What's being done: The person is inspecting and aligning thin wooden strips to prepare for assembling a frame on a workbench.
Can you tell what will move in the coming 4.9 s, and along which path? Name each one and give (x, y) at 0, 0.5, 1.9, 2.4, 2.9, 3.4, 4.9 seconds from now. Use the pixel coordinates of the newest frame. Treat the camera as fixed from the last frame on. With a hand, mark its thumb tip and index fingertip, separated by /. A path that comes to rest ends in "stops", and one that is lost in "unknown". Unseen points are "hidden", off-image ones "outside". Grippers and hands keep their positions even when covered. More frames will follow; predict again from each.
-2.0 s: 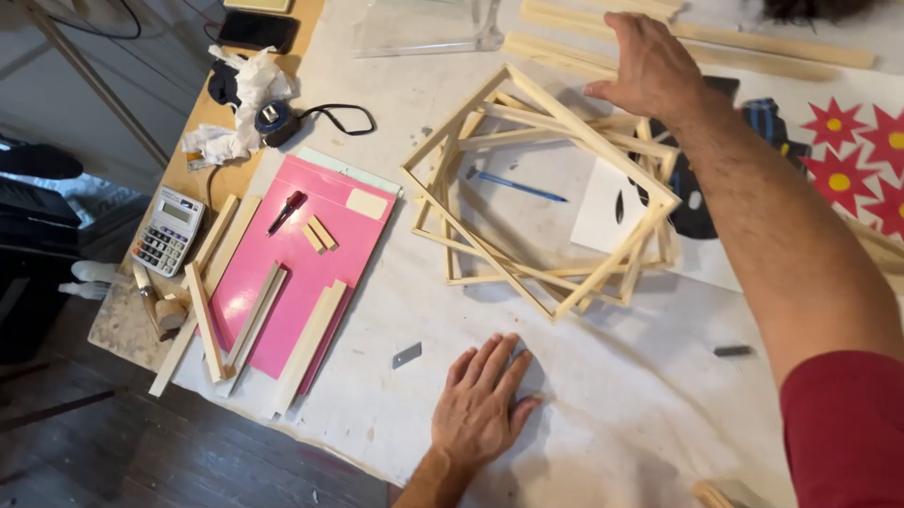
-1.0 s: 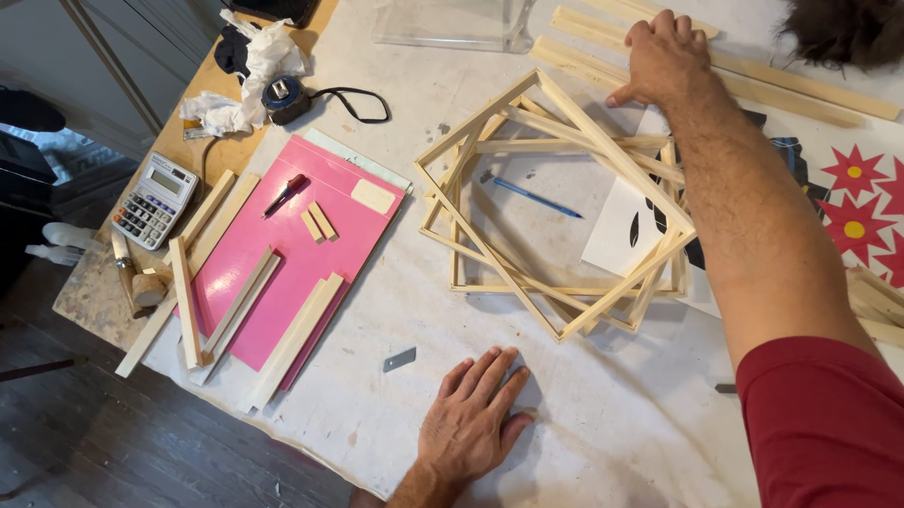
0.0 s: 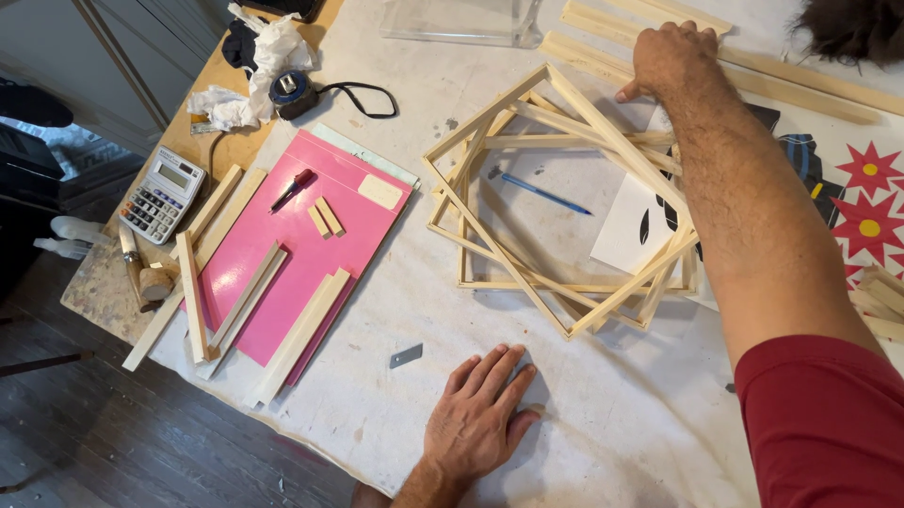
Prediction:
short pair of wooden strips: (631, 35) (630, 35) (669, 14) (782, 363) outside outside outside
left hand: (539, 412)/(532, 369) (538, 410)/(530, 369) (531, 414)/(522, 371) (519, 406)/(517, 386) outside outside outside
right hand: (611, 102)/(655, 58) (610, 103)/(656, 62) (677, 52)/(708, 21) (769, 416)/(734, 393) outside outside outside

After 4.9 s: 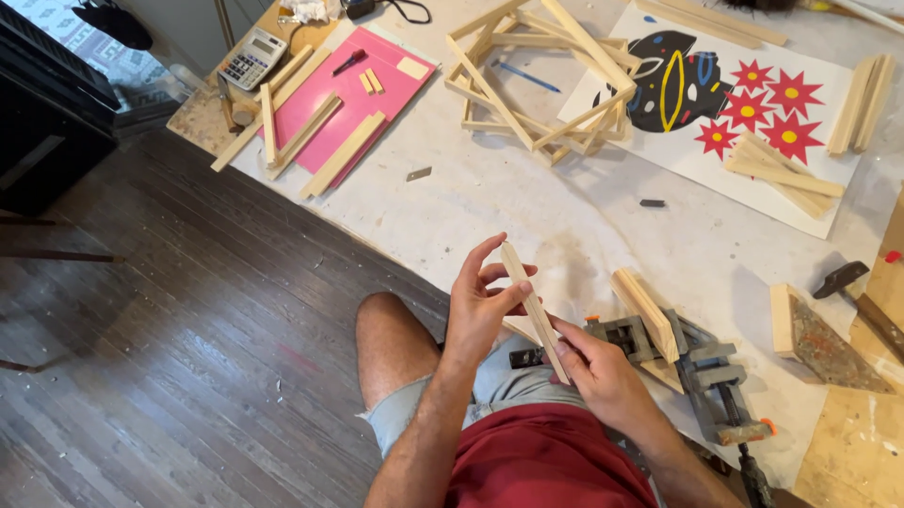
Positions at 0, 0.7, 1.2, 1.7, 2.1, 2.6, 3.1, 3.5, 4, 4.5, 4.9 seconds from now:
short pair of wooden strips: (535, 310) (528, 265) (537, 269) (516, 284) (513, 289) (513, 291) (513, 295) (503, 315) (502, 313) (484, 303) (466, 302)
left hand: (530, 285)/(507, 237) (529, 235)/(515, 181) (540, 238)/(532, 186) (500, 246)/(498, 194) (497, 251)/(500, 196) (497, 254)/(501, 201) (502, 261)/(496, 207) (492, 286)/(474, 238) (488, 283)/(464, 241) (472, 290)/(446, 255) (449, 293)/(416, 261)
right hand: (554, 347)/(540, 316) (537, 313)/(538, 283) (542, 317)/(544, 295) (519, 339)/(531, 305) (518, 346)/(530, 311) (517, 348)/(529, 314) (519, 347)/(530, 312) (529, 386)/(524, 348) (530, 379)/(525, 342) (505, 333)/(505, 318) (487, 328)/(483, 311)

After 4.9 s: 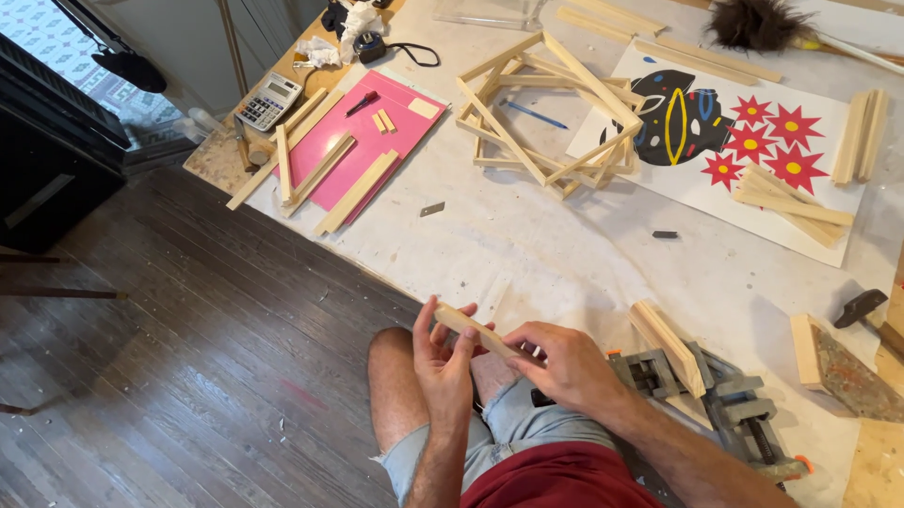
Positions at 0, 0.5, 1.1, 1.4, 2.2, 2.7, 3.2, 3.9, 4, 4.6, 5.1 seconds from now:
short pair of wooden strips: (487, 339) (536, 273) (536, 283) stops
left hand: (469, 329)/(436, 297) (433, 385)/(406, 360) (432, 387)/(418, 365) (431, 385)/(417, 366) (390, 339)/(393, 331) (347, 238)/(336, 222) (351, 240)/(347, 226) (335, 238)/(322, 229) (336, 238)/(325, 231) (335, 248)/(336, 231) (367, 221)/(370, 208)
right hand: (508, 364)/(503, 347) (547, 297)/(543, 280) (546, 306)/(543, 291) (545, 306)/(542, 291) (548, 309)/(545, 296) (552, 308)/(546, 295) (516, 250)/(514, 234) (522, 244)/(515, 237) stops

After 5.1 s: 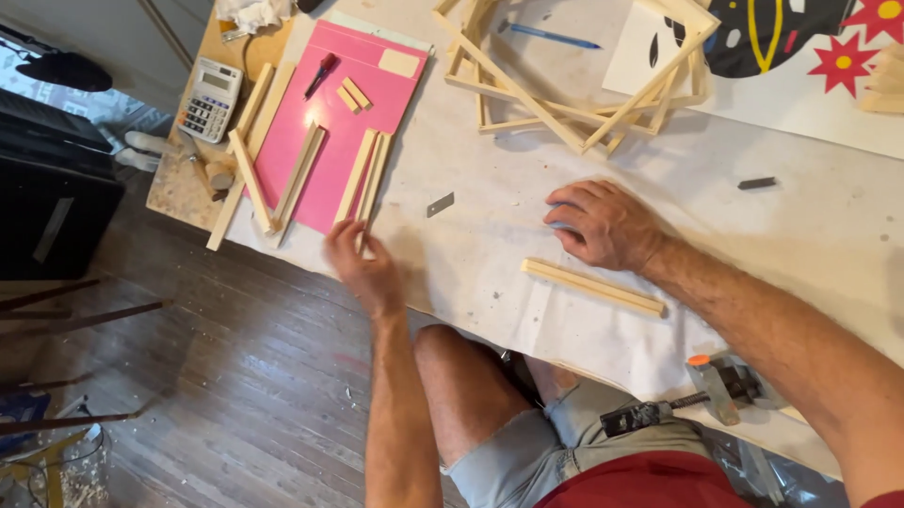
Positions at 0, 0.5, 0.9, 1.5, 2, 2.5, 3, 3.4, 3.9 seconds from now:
left hand: (369, 235)/(367, 222) (448, 223)/(446, 220) stops

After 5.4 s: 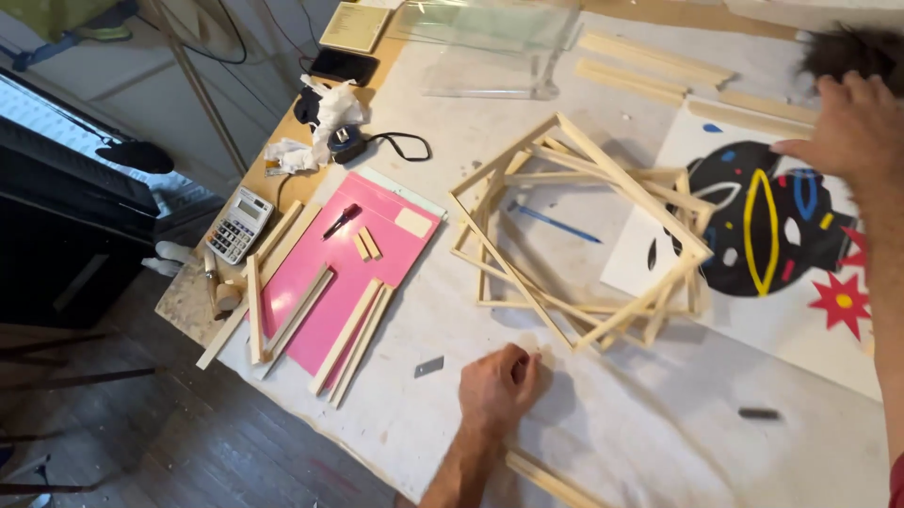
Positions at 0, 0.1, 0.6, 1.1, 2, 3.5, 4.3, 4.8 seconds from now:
long pale wooden strip: (763, 124) (761, 123) (810, 112) (645, 430) outside outside outside outside
long pale wooden strip: (777, 109) (777, 109) (804, 105) (652, 442) outside outside outside outside
left hand: (536, 359)/(524, 371) (535, 359)/(521, 371) (536, 358)/(522, 372) (518, 393)/(519, 405) outside outside outside outside
right hand: (771, 149)/(826, 78) (783, 153)/(811, 97) (809, 121)/(826, 102) (654, 453)/(647, 442) outside outside outside outside

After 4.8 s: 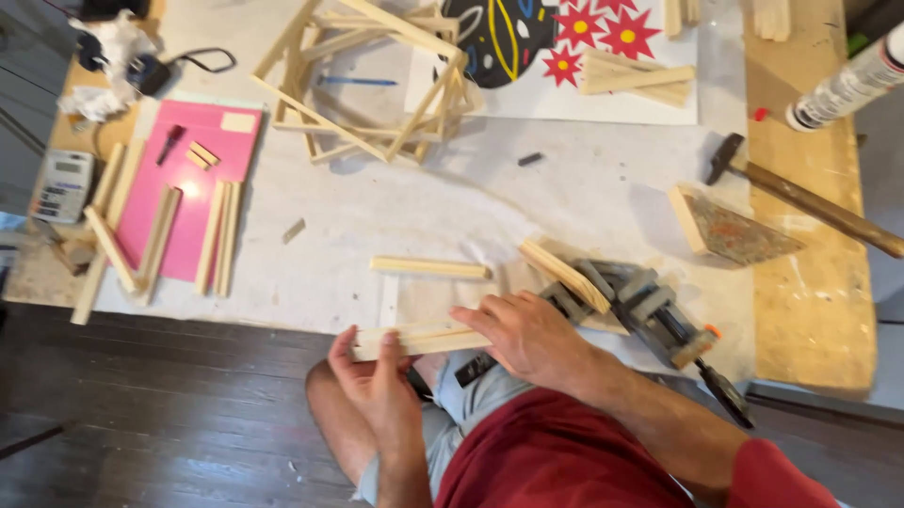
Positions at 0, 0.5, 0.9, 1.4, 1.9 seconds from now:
long pale wooden strip: (431, 346) (515, 232) (564, 79) outside outside
long pale wooden strip: (431, 334) (518, 221) (570, 71) outside outside
left hand: (387, 337)/(355, 332) (376, 229)/(372, 216) (376, 188)/(365, 178) stops
right hand: (487, 351)/(453, 312) (552, 252)/(544, 227) (575, 106)/(597, 97) outside outside

